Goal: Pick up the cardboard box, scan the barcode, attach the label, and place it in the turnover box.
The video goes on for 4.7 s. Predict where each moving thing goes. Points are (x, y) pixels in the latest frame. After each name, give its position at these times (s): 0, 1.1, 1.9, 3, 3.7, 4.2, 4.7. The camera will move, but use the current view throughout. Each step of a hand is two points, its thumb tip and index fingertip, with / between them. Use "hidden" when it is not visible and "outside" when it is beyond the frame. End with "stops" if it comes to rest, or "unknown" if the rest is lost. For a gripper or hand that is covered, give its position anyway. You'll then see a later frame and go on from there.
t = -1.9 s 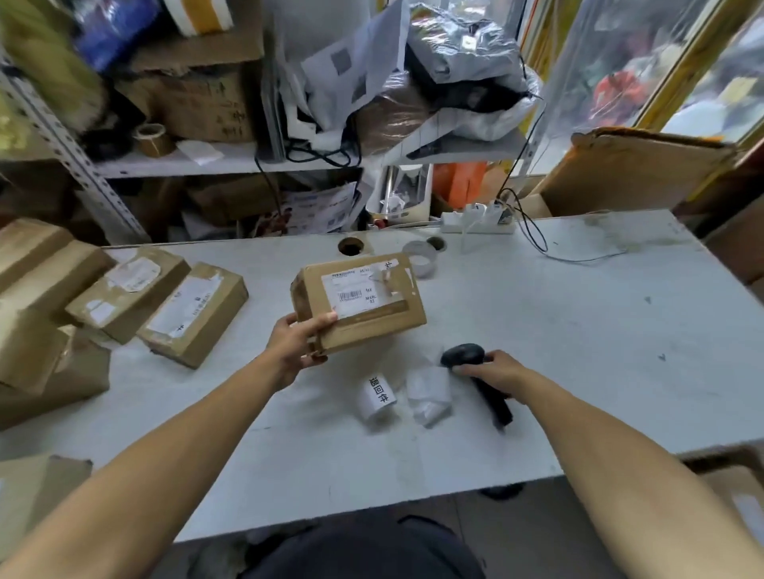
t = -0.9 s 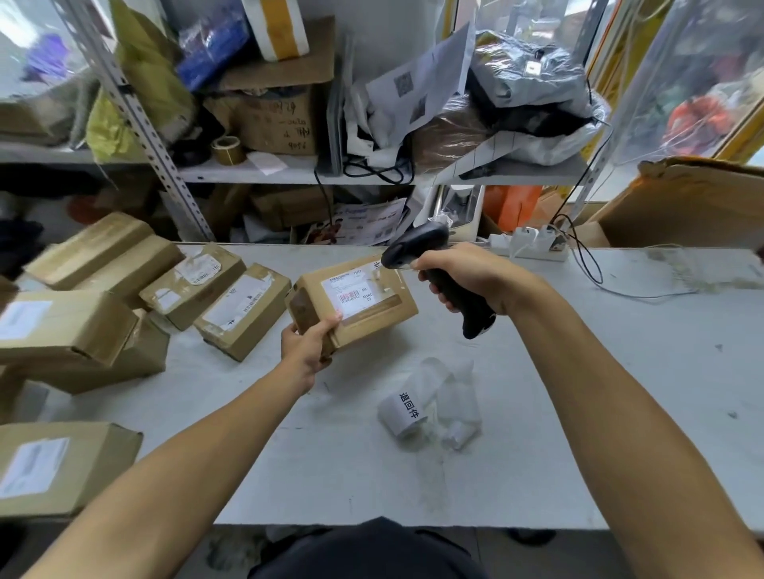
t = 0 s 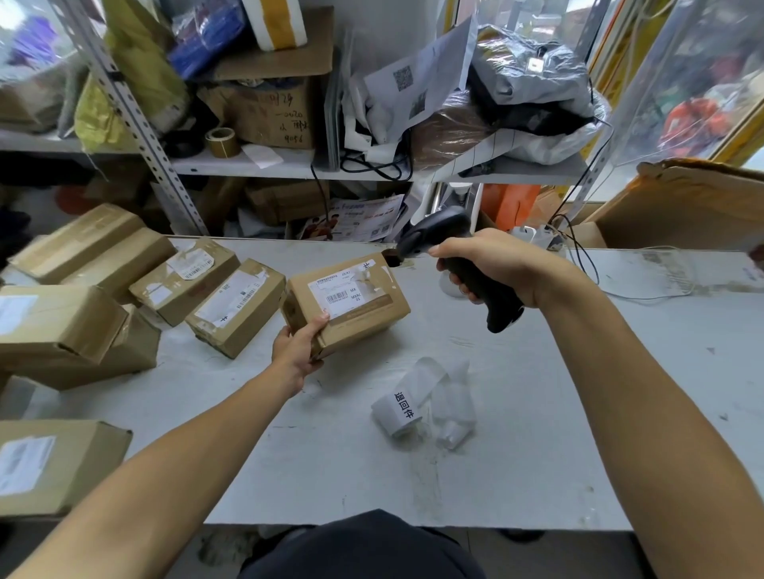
taped cardboard box with shipping label: (347, 301) (334, 310) (334, 310) (334, 310) (345, 309) (538, 344) outside
black handheld barcode scanner: (461, 260) (507, 395) stops
white sticker with Chinese characters: hidden (400, 406) (402, 399) (336, 356) (355, 316) (541, 369) outside
left hand: (324, 313)/(308, 322) (411, 426)/(402, 388) (396, 403)/(394, 400) (328, 354)/(321, 350) (325, 332)/(303, 313) (490, 365)/(479, 312) outside
right hand: (432, 252)/(438, 272) (432, 391)/(428, 388) (397, 392)/(406, 390) (345, 340)/(332, 320) (376, 316)/(382, 298) (579, 387)/(610, 369) outside

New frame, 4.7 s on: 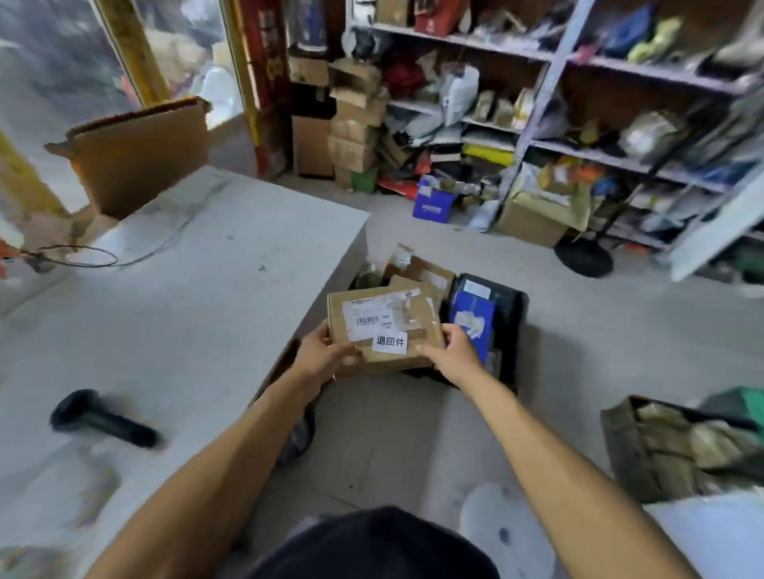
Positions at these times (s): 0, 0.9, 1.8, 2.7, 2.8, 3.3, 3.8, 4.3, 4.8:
taped cardboard box with shipping label: (386, 326) (533, 305) (517, 316) (508, 317) (509, 315) (529, 274) hidden hidden hidden
white sticker with Chinese characters: (389, 343) (539, 314) (527, 321) (515, 323) (517, 319) hidden hidden hidden hidden
left hand: (359, 354)/(352, 325) (516, 292)/(487, 283) (506, 326)/(497, 330) (511, 326)/(500, 331) (510, 326)/(501, 329) (505, 278)/(496, 283) (375, 295)/(359, 297) (219, 451)/(194, 478) outside
right hand: (415, 346)/(431, 328) (560, 312)/(573, 314) (526, 308)/(526, 306) (516, 324)/(508, 317) (518, 321)/(510, 315) (521, 264)/(514, 267) (389, 254)/(372, 251) (224, 341)/(199, 341) outside

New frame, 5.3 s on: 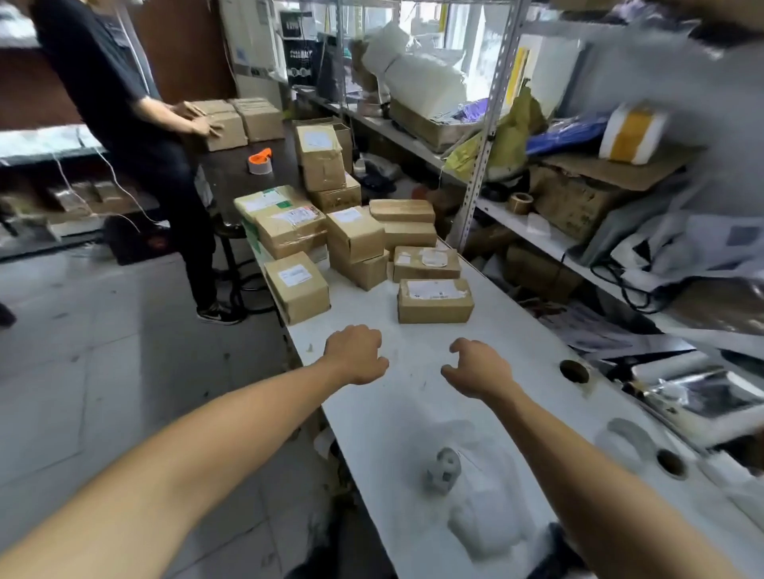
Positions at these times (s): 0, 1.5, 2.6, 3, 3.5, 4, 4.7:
narrow cardboard box with long label: (434, 300) (468, 362) (516, 404) (498, 390) (481, 378) (463, 382) (465, 379)
black handheld barcode scanner: (559, 555) (559, 555) (587, 478) (586, 436) (598, 472) (559, 572) (568, 574)
white label roll with trailing backing paper: (444, 469) (444, 469) (444, 469) (444, 469) (444, 469) (444, 469) (447, 440)
left hand: (386, 355)/(376, 343) (458, 347)/(428, 325) (502, 388)/(480, 385) (485, 376)/(464, 376) (466, 362)/(451, 371) (427, 378)/(427, 386) (439, 453)/(444, 419)
right hand: (443, 363)/(451, 345) (484, 363)/(492, 362) (573, 460)/(569, 465) (569, 418)/(569, 427) (577, 451)/(575, 459) (528, 529)/(597, 559) (451, 432)/(458, 446)

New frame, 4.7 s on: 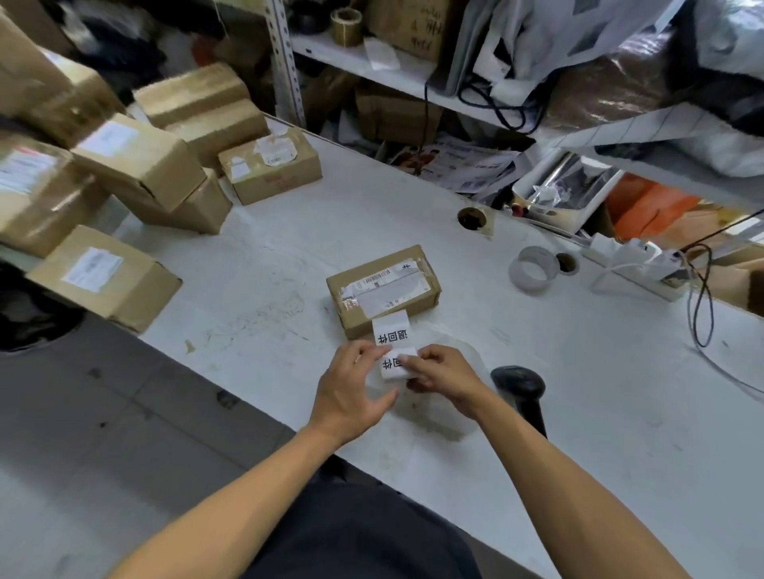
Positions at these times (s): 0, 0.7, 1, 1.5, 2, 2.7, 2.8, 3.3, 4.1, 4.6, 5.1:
narrow cardboard box with long label: (383, 289) (383, 289) (383, 289) (383, 289) (381, 286) (462, 310) (495, 343) outside outside outside outside
white label roll with trailing backing paper: (396, 363) (398, 391) (404, 386) (392, 394) stops
white sticker with Chinese characters: (393, 333) (377, 377) (333, 342) (370, 332) (371, 303) (437, 328) (470, 358) outside outside outside outside
left hand: (398, 387)/(387, 349) (391, 377)/(397, 371) (355, 332)/(359, 332) (362, 322)/(331, 331) (351, 319)/(327, 271) (406, 357)/(411, 275) (436, 394)/(445, 299) outside outside outside outside
right hand: (400, 359)/(412, 366) (401, 388)/(398, 384) (402, 380)/(405, 370) (372, 322)/(360, 312) (374, 303)/(388, 271) (458, 319)/(518, 304) (492, 357)/(550, 346) outside outside outside outside

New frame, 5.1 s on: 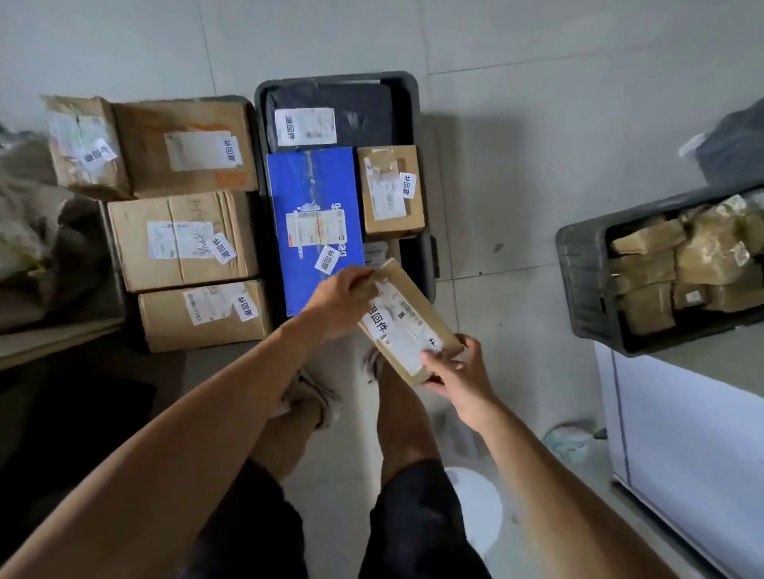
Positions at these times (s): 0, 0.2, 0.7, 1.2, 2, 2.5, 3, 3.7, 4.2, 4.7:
narrow cardboard box with long label: (403, 321) (412, 285) (402, 260) (398, 261) (394, 271) (394, 271) hidden hidden hidden hidden
white sticker with Chinese characters: (377, 321) (395, 280) (390, 250) (386, 255) (365, 275) hidden hidden hidden hidden hidden
left hand: (372, 285)/(377, 269) (392, 255)/(399, 242) (392, 285)/(385, 267) (391, 295)/(386, 275) (333, 323)/(341, 300) outside unknown
right hand: (421, 356)/(447, 341) (419, 313)/(440, 312) (404, 298)/(422, 297) (410, 297)/(425, 295) (394, 345)/(393, 335) outside unknown

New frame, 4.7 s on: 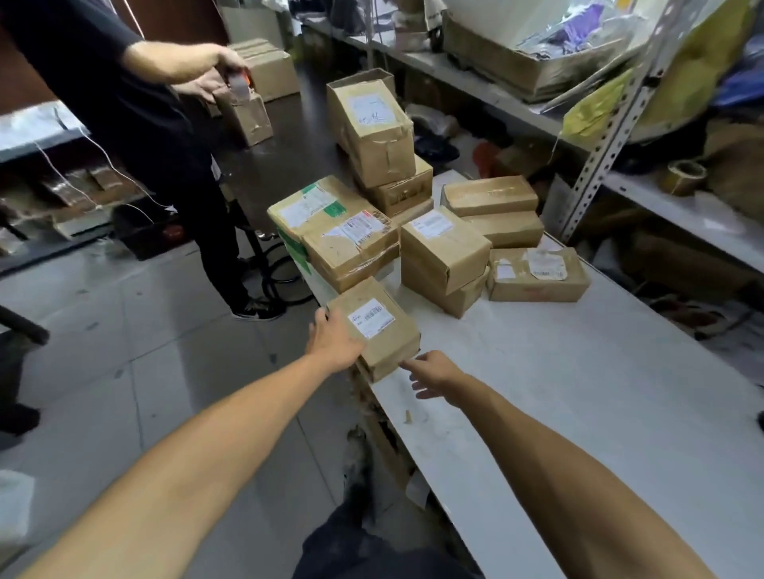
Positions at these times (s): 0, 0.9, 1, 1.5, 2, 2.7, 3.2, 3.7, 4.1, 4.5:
cardboard box with small square label: (375, 327) (565, 434) (603, 455) (686, 490) (685, 453) (653, 442) (648, 444) (647, 444) (630, 442) (634, 446)
left hand: (362, 339)/(342, 310) (528, 432)/(515, 422) (567, 462)/(554, 458) (666, 522)/(648, 516) (675, 487)/(627, 458) (635, 472)/(606, 452) (631, 468)/(597, 447) (625, 468)/(595, 450) (616, 465)/(556, 429) (591, 545)/(568, 517)
right hand: (399, 359)/(409, 370) (608, 447)/(622, 413) (661, 467)/(682, 439) outside outside outside outside outside outside outside

